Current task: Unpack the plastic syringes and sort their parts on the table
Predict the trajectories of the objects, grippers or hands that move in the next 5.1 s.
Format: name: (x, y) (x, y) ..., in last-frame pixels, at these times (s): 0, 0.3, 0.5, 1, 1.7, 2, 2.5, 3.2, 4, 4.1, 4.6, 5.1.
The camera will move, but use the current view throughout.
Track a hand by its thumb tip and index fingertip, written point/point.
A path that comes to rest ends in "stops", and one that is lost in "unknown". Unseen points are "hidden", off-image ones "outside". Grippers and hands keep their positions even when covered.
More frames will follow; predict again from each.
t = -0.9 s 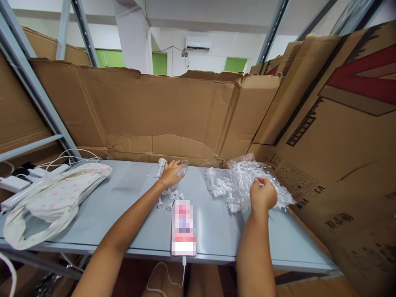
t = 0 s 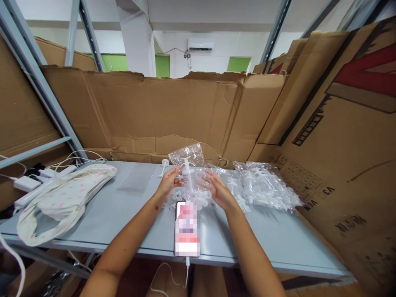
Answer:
clear plastic bag: (189, 172) (185, 171) (185, 169) (183, 155) (196, 165) (195, 168) (196, 168) (196, 174) (196, 181) (195, 182) (195, 187) (195, 175)
plastic syringe with white plunger: (189, 176) (184, 175) (184, 170) (184, 159) (196, 170) (195, 174) (196, 174) (195, 180) (196, 187) (195, 188) (193, 192) (182, 177)
bunch of small white nozzles: (199, 196) (195, 197) (196, 194) (199, 179) (211, 182) (212, 184) (216, 183) (214, 181) (216, 178) (216, 178) (210, 180) (215, 180)
left hand: (180, 168)/(185, 166) (174, 166)/(178, 166) (173, 165)/(176, 164) (168, 155)/(172, 154) (172, 163)/(171, 158) (167, 164)/(167, 164) (158, 166)/(161, 165) (171, 169)/(170, 171) (172, 184)/(178, 174) (173, 189)/(181, 177) (183, 196)/(188, 186) (168, 181)/(173, 172)
right hand: (211, 176)/(206, 171) (209, 177)/(209, 174) (208, 181)/(207, 171) (204, 189)/(198, 173) (216, 175)/(213, 175) (213, 177)/(214, 175) (219, 176)/(220, 175) (214, 178)/(213, 174) (214, 181)/(211, 175) (213, 182)/(210, 175) (208, 183)/(205, 178) (217, 178)/(214, 174)

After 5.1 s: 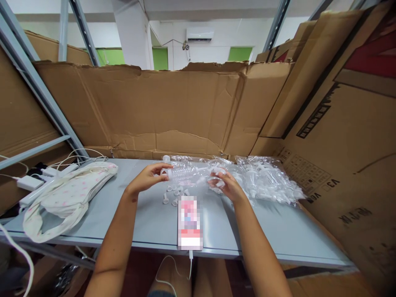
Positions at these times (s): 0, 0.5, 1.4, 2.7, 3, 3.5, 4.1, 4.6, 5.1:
clear plastic bag: (196, 171) (205, 154) (207, 154) (198, 172) (199, 169) (200, 162) (204, 161) (211, 155) (217, 161)
plastic syringe with white plunger: (183, 173) (157, 166) (170, 183) (165, 194) (165, 194) (165, 194) hidden hidden hidden
bunch of small white nozzles: (217, 175) (222, 173) (222, 173) (213, 178) (215, 176) (212, 170) (211, 172) (202, 172) (200, 176)
left hand: (169, 177)/(174, 168) (149, 178)/(149, 167) (161, 192)/(168, 182) (177, 175)/(184, 168) (178, 172)/(184, 170) (179, 169)/(184, 167) (180, 169)/(186, 168) (184, 169)/(190, 167) (194, 187)/(199, 176)
right hand: (219, 173)/(216, 169) (229, 167)/(229, 169) (230, 167)/(229, 165) (218, 174)/(215, 168) (225, 173)/(218, 162) (226, 169)/(222, 159) (232, 166)/(228, 156) (209, 177)/(212, 160) (209, 172)/(209, 162)

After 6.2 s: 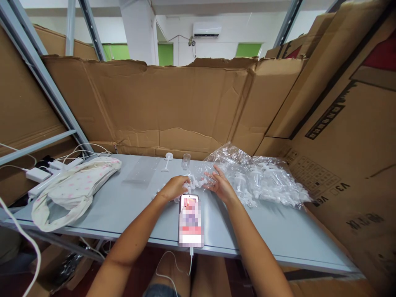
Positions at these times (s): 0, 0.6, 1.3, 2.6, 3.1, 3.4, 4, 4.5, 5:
clear plastic bag: (223, 164) (229, 160) (217, 167) (204, 221) (191, 208) (192, 206) (200, 170) (204, 165) (201, 165)
left hand: (187, 190)/(191, 185) (189, 185)/(193, 181) (181, 163)/(186, 161) (186, 171)/(185, 178) (181, 165)/(181, 170) (181, 165)/(182, 168) (185, 168)/(184, 171) (189, 171)/(187, 175) (185, 168)/(185, 171)
right hand: (212, 172)/(215, 164) (218, 170)/(221, 161) (224, 171)/(215, 162) (211, 172)/(209, 178) (209, 177)/(207, 180) (210, 175)/(208, 178) (208, 176)/(207, 180) (217, 170)/(214, 172) (210, 174)/(209, 175)

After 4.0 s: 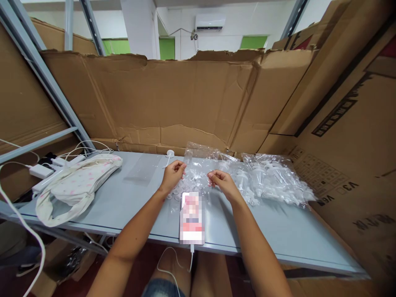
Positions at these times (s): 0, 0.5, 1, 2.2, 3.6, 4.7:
clear plastic bag: (202, 167) (205, 162) (203, 163) (209, 155) (203, 148) (207, 146)
left hand: (186, 165)/(185, 168) (190, 169)/(188, 173) (186, 165)/(186, 168) (188, 174)/(192, 163) (189, 169)/(188, 156) (190, 168)/(193, 167)
right hand: (209, 174)/(209, 178) (219, 167)/(215, 170) (212, 172)/(210, 173) (221, 166)/(217, 170) (210, 173)/(209, 162) (209, 171)/(206, 170)

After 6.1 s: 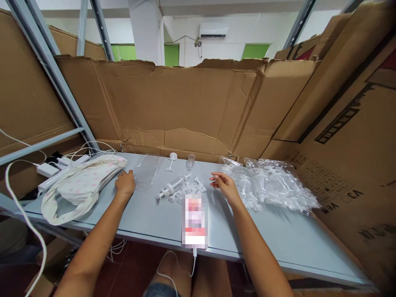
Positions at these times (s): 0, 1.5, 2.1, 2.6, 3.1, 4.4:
plastic syringe with white plunger: (174, 186) (174, 186) (174, 186) (178, 175) (206, 168) (217, 176)
white syringe cap: hidden hidden hidden hidden (209, 188) (204, 181)
right hand: (215, 175)/(212, 174) (214, 176)/(211, 175) (214, 176)/(211, 175) (214, 175)/(210, 173) (213, 188)/(206, 185) (218, 174)/(213, 175)

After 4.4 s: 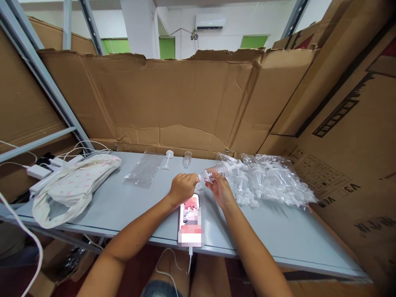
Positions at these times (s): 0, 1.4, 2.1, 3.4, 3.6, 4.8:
white syringe cap: (199, 179) (197, 182) (196, 180) (180, 178) hidden hidden
left hand: (197, 180)/(195, 183) (198, 180)/(197, 183) (195, 174)/(196, 185) (183, 177)/(183, 173) (183, 186)/(182, 176) (186, 169)/(189, 168)

